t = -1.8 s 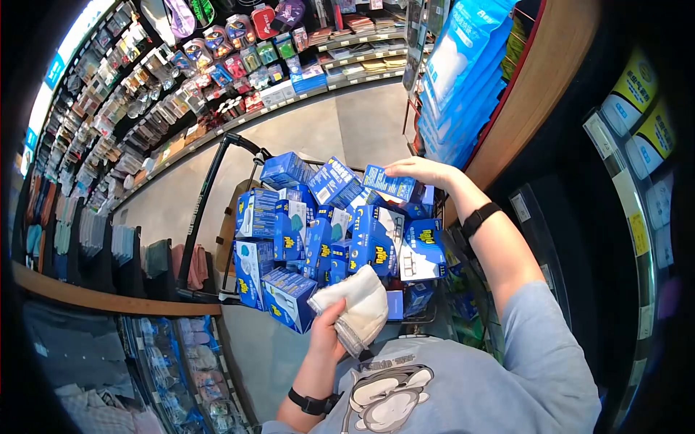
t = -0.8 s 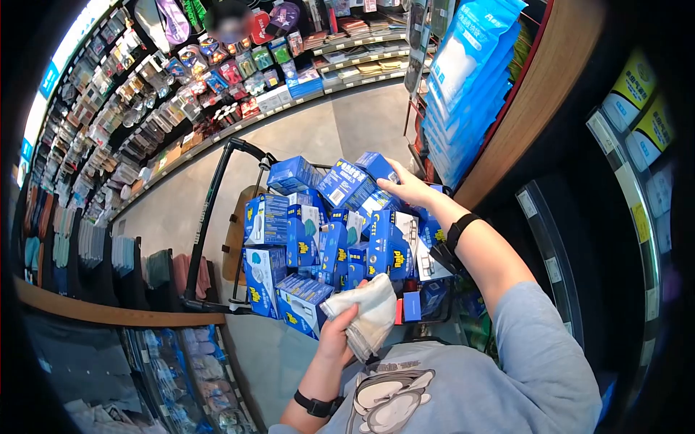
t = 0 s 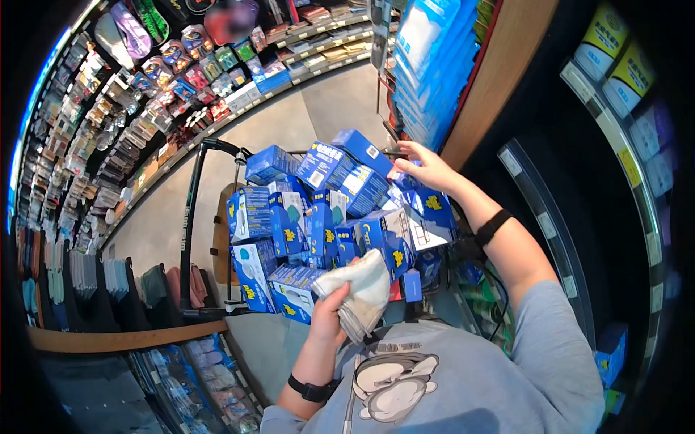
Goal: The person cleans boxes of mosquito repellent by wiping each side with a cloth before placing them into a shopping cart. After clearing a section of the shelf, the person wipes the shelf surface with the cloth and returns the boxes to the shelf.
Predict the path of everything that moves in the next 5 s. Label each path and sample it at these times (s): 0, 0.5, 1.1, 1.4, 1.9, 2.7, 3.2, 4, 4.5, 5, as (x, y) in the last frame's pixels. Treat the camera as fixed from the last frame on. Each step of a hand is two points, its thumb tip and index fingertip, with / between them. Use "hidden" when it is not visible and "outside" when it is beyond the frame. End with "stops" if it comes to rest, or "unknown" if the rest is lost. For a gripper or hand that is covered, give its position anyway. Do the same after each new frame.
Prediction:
white cloth: (358, 291) (395, 287) (525, 358) (539, 347) (556, 326) (555, 322) (546, 329) (451, 357) (387, 335) (389, 320)
blue mosquito repellent box: hidden (580, 326) (572, 321) (570, 320) (566, 318) (560, 307) (552, 317) (491, 349) (436, 339) (438, 330)
left hand: (346, 284)/(356, 264) (375, 275)/(388, 262) (527, 356)/(534, 342) (539, 347)/(546, 331) (551, 331)/(561, 306) (550, 326)/(555, 303) (541, 336)/(546, 315) (463, 367)/(467, 326) (408, 364)/(412, 331) (398, 337)/(393, 302)
right hand: (398, 164)/(400, 144) (483, 284)/(485, 266) (544, 365)/(552, 357) (557, 365)/(571, 355) (563, 327)/(572, 317) (562, 321)/(579, 302) (550, 334)/(566, 319) (489, 370)/(512, 317) (431, 350)/(451, 308) (440, 342)/(454, 290)

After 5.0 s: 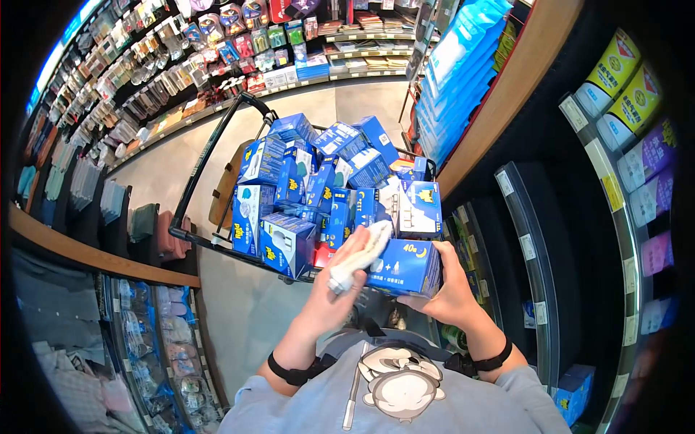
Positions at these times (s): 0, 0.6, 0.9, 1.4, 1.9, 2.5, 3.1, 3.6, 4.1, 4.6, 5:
white cloth: (362, 255) (444, 245) (457, 273) (454, 297) (371, 267) (383, 284) (327, 304) (332, 293) (400, 288) (482, 351) (491, 357)
blue mosquito repellent box: (404, 267) (427, 216) (410, 241) (443, 217) (434, 244) (458, 202) (388, 170) (397, 178) stops
left hand: (366, 271)/(369, 241) (454, 282)/(463, 238) (455, 308)/(484, 276) (447, 325)/(464, 297) (328, 254)/(367, 239) (375, 287)/(380, 273) (313, 307)/(325, 295) (316, 296)/(331, 284) (374, 286)/(390, 276) (483, 351)/(485, 350) (492, 360)/(496, 355)
right hand: (403, 300)/(426, 247) (477, 232)/(448, 226) (470, 232)/(437, 238) (487, 215)/(456, 209) (458, 278)/(468, 226) (485, 217)/(480, 189) (413, 196)/(412, 149) (421, 208)/(428, 155) (486, 283)/(483, 285) (494, 375)/(506, 369) (515, 358)/(532, 352)

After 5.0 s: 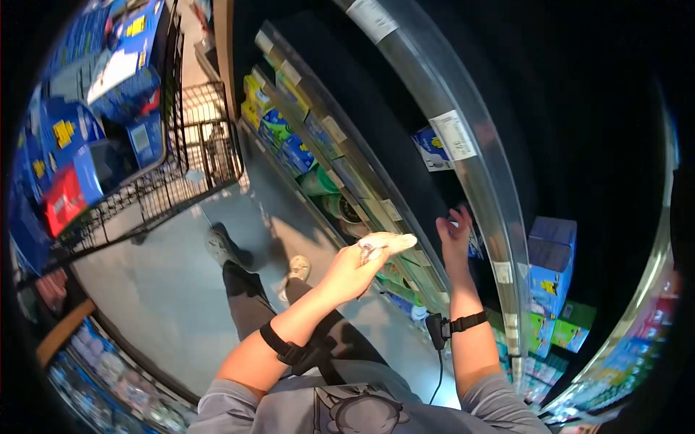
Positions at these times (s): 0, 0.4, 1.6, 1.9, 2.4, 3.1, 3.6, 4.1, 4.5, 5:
white cloth: (384, 245) (401, 222) (427, 204) (427, 220) (437, 224) (339, 273) (332, 318) (365, 382) (405, 420) (562, 393)
blue mosquito repellent box: (433, 149) (433, 149) (417, 168) (435, 183) (446, 202) (383, 231) (365, 289) (446, 301) (469, 325) (522, 311)
blue mosquito repellent box: hidden (465, 147) (451, 168) (448, 177) (443, 191) (437, 209) stops
left hand: (388, 251)/(393, 238) (398, 230)/(402, 212) (427, 218)/(416, 160) (424, 229)/(414, 177) (421, 233)/(422, 191) (329, 273)/(312, 246) (366, 345)/(363, 302) (319, 372)/(376, 335) outside/(417, 385) (525, 396)/(585, 371)
right hand: (434, 223)/(457, 207) (441, 190)/(466, 183) (460, 195)/(464, 184) (467, 210)/(469, 197) (454, 228)/(464, 216) (390, 277)/(414, 235) (366, 334)/(375, 283) (447, 390)/(501, 332) (479, 391)/(539, 346) (553, 377)/(548, 322)

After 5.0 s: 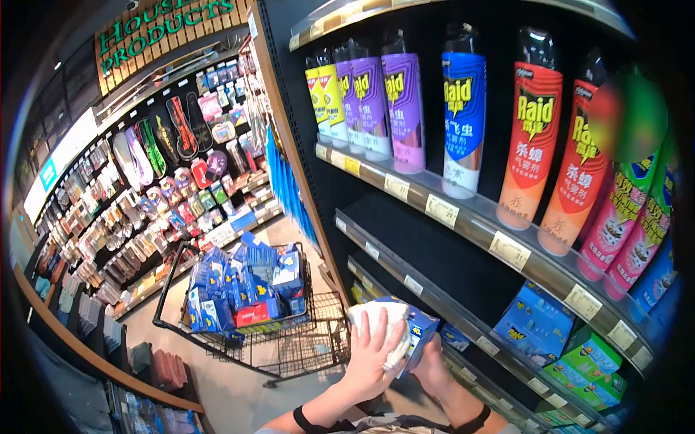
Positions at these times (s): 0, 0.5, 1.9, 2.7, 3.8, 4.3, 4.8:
white cloth: (382, 329) (426, 369) (269, 363) (232, 333) (236, 333) (236, 337) (243, 330)
blue mosquito repellent box: (416, 331) (419, 338) (316, 330) (290, 294) (285, 288) (288, 290) (289, 293)
left hand: (406, 362)/(405, 324) (415, 409)/(444, 386) (243, 349)/(270, 346) (212, 324)/(233, 322) (218, 325)/(236, 321) (216, 330)/(233, 326) (224, 321)/(243, 318)
right hand: (421, 348)/(417, 326) (466, 321)/(422, 329) (325, 309)/(320, 315) (293, 305)/(296, 278) (293, 292)/(291, 271) (297, 295)/(293, 272) (306, 300)/(311, 276)

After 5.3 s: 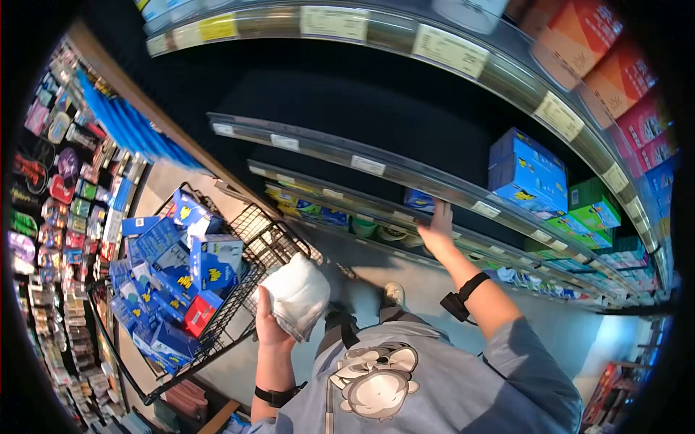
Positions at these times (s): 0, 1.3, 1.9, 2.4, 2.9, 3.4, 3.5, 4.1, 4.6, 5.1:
white cloth: (295, 295) (428, 270) (353, 291) (411, 293) (330, 326) (387, 336) (399, 331) (354, 351) (415, 335) (361, 340)
blue mosquito repellent box: (420, 200) (440, 269) (413, 273) (401, 250) (419, 275) (428, 243) (434, 243) (425, 290) (440, 318) (419, 286)
left hand: (258, 288)/(285, 275) (448, 293)/(441, 258) (373, 311)/(346, 286) (433, 321)/(443, 291) (322, 344)/(329, 315) (375, 344)/(380, 313) (366, 335)/(387, 308) (342, 384)/(339, 319) (434, 349)/(411, 302) (362, 356)/(332, 310)
right hand: (416, 220)/(430, 198) (432, 294)/(435, 248) (435, 283)/(434, 246) (447, 255)/(434, 238) (467, 251)/(445, 242) (482, 227)/(445, 231) (497, 239)/(451, 233) (455, 324)/(456, 269) (456, 353)/(445, 290) (454, 324)/(447, 258)

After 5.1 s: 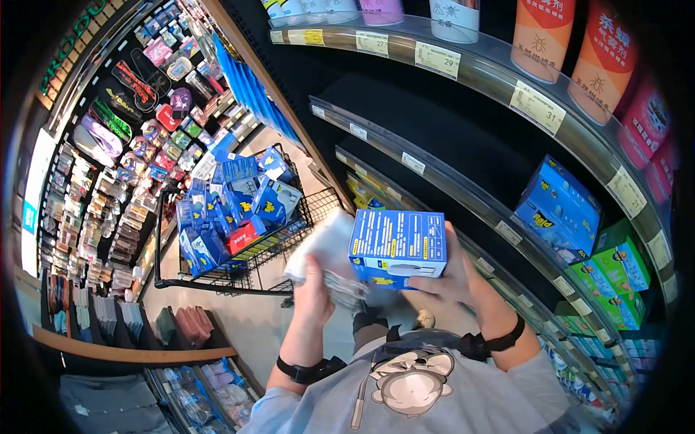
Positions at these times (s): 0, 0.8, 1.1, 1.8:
white cloth: (327, 256) (388, 249) (357, 240) (353, 243)
blue mosquito repellent box: (397, 247) (427, 251) (410, 243) (384, 270)
left hand: (316, 256)/(322, 229) (410, 283)/(408, 228) (368, 254)/(369, 229) (332, 248)/(376, 239)
right hand: (408, 287)/(421, 222) (407, 282)/(422, 226) (413, 277)/(433, 224) (404, 278)/(407, 228)

